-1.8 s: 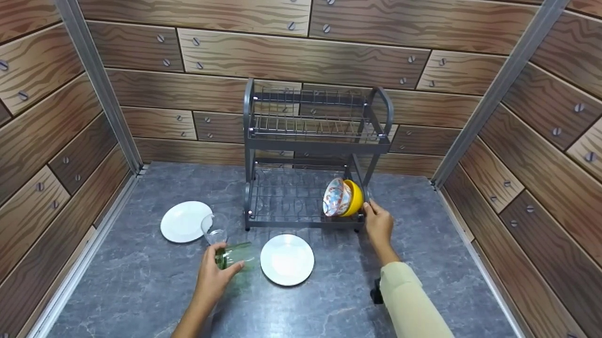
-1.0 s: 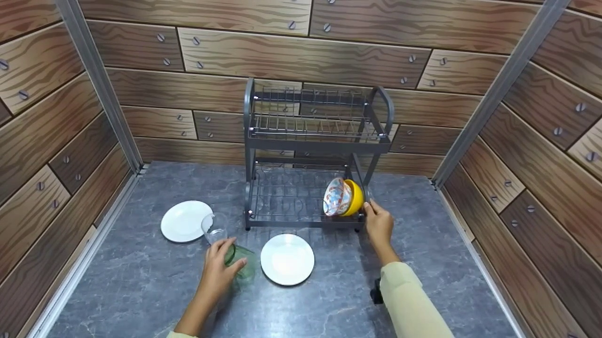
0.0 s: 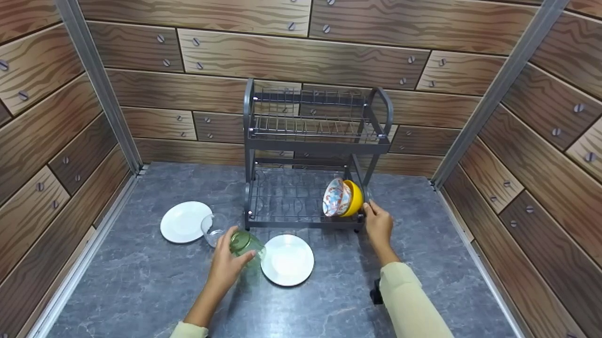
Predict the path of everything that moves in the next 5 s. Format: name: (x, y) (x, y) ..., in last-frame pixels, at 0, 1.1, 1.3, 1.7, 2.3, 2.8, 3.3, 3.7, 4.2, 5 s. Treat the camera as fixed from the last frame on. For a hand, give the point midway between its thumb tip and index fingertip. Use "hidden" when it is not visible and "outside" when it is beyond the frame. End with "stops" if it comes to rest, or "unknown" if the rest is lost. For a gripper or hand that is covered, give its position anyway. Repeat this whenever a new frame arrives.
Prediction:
green drinking glass: (247, 248) (274, 204) (274, 201) (275, 199) (277, 197) (274, 191) (273, 185) (275, 180) (275, 177) (277, 170)
left hand: (257, 242) (283, 203) (283, 199) (284, 196) (287, 202) (285, 197) (284, 192) (285, 192) (289, 189) (292, 179)

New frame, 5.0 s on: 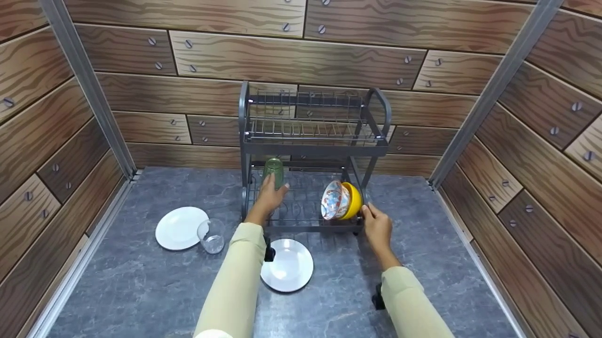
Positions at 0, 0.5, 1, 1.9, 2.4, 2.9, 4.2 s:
left hand: (289, 183) (289, 183) (286, 194) (227, 233) (217, 240) (222, 238) (229, 244)

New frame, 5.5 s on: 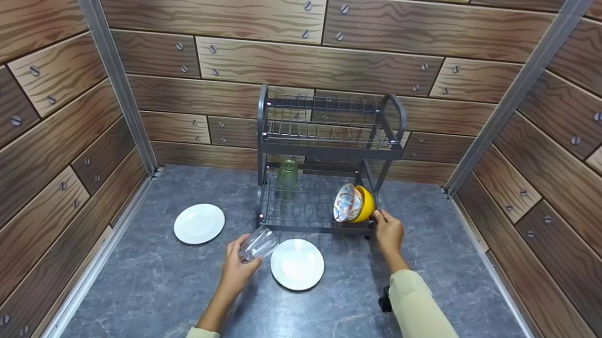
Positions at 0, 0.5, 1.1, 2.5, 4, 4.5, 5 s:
clear drinking glass: (258, 244) (260, 246) (261, 246) (287, 237) (312, 204) stops
left hand: (266, 248) (264, 242) (265, 237) (296, 229) (320, 201) (319, 201) (322, 216)

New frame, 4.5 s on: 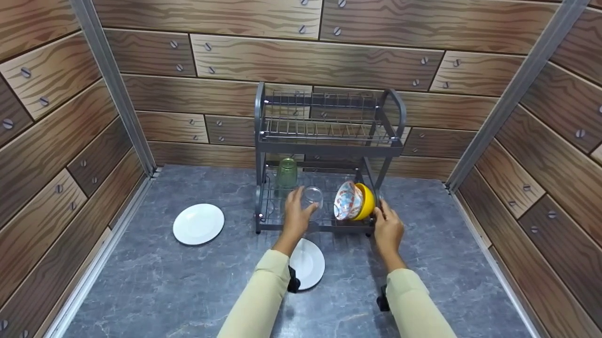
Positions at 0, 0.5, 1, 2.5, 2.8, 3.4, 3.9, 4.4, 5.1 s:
clear drinking glass: (311, 202) (313, 201) (322, 203) (314, 194) (310, 195) (310, 187) (312, 181) (313, 178) (313, 176)
left hand: (319, 199) (322, 214) (327, 206) (321, 200) (317, 201) (316, 194) (320, 187) (320, 183) (316, 178)

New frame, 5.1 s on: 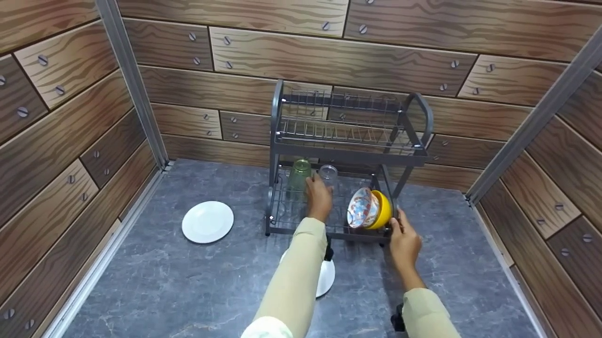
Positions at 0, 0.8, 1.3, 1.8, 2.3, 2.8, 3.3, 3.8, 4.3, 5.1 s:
white plate: (318, 273) (318, 273) (318, 273) (318, 273) (307, 274) (306, 275) (306, 275) (307, 270) (311, 258) (299, 209)
left hand: (330, 182) (330, 204) (310, 238) (295, 256) (293, 263) (292, 262) (295, 264) (295, 259) (299, 244) (284, 194)

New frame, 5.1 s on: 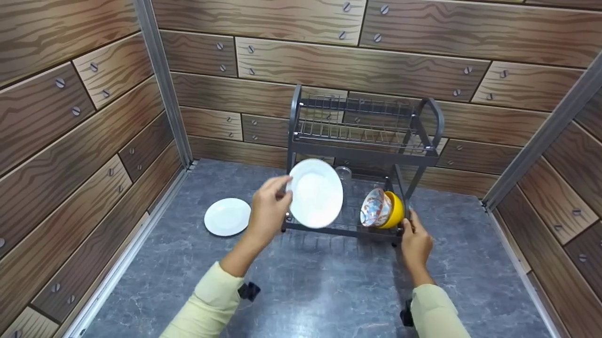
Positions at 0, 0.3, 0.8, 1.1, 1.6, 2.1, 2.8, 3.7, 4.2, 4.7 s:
white plate: (314, 193) (308, 161) (304, 117) (304, 99) (307, 95) (316, 97) (320, 91) (314, 105) stops
left hand: (300, 189) (293, 159) (290, 116) (292, 97) (300, 92) (316, 94) (324, 93) (321, 101) (321, 101) (309, 111)

